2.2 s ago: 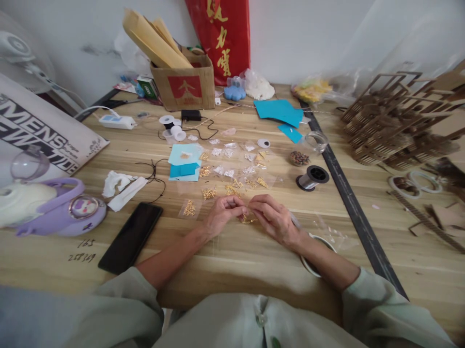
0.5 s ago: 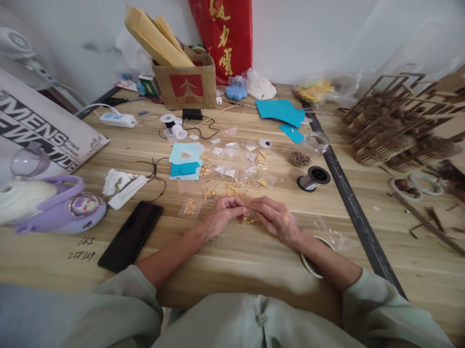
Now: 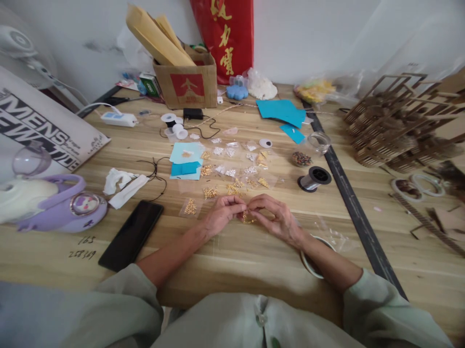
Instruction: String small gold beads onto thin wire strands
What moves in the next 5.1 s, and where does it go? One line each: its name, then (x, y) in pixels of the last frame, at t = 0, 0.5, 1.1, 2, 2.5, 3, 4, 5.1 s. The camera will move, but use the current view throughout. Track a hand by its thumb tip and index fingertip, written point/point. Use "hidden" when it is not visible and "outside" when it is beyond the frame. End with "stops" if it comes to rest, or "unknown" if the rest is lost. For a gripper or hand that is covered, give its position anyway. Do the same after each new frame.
left hand: (249, 209)/(245, 209) (250, 211)/(246, 211) (252, 213)/(247, 212) (252, 211)/(246, 212) (250, 210)/(249, 212) (250, 212)/(250, 214) (249, 221)/(255, 223) (253, 219)/(256, 220)

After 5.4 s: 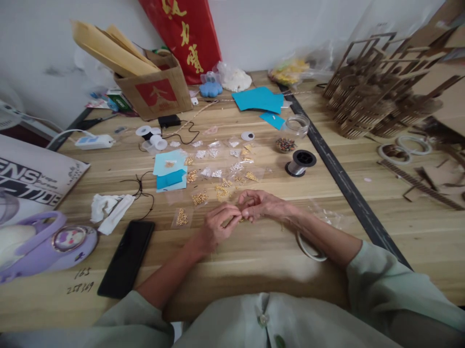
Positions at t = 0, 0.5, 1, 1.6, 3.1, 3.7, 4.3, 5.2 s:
left hand: (240, 217)/(243, 218) (238, 210)/(235, 211) (238, 207)/(238, 209) (237, 208)/(238, 207) (235, 206)/(234, 206) stops
right hand: (243, 215)/(241, 204) (240, 211)/(241, 209) (240, 209)/(241, 210) (239, 205)/(242, 207) (242, 214)/(237, 211) (243, 215)/(236, 214) (242, 212)/(239, 212) (241, 215)/(237, 216)

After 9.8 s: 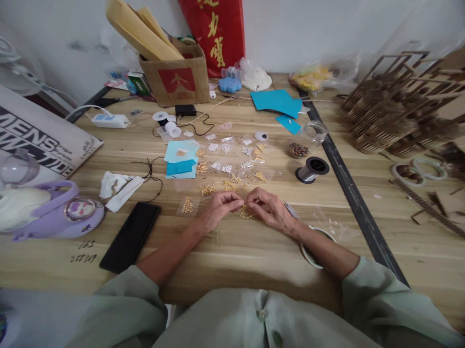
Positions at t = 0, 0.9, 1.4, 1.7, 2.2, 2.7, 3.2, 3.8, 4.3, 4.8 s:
left hand: (246, 203)/(243, 206) (248, 209)/(245, 207) (245, 205)/(243, 205) (248, 210)/(245, 207) (246, 209)/(243, 206) (243, 202)/(243, 206) (246, 205)/(246, 203) (245, 208)/(246, 212) (243, 212)/(246, 217) (246, 213)/(250, 214)

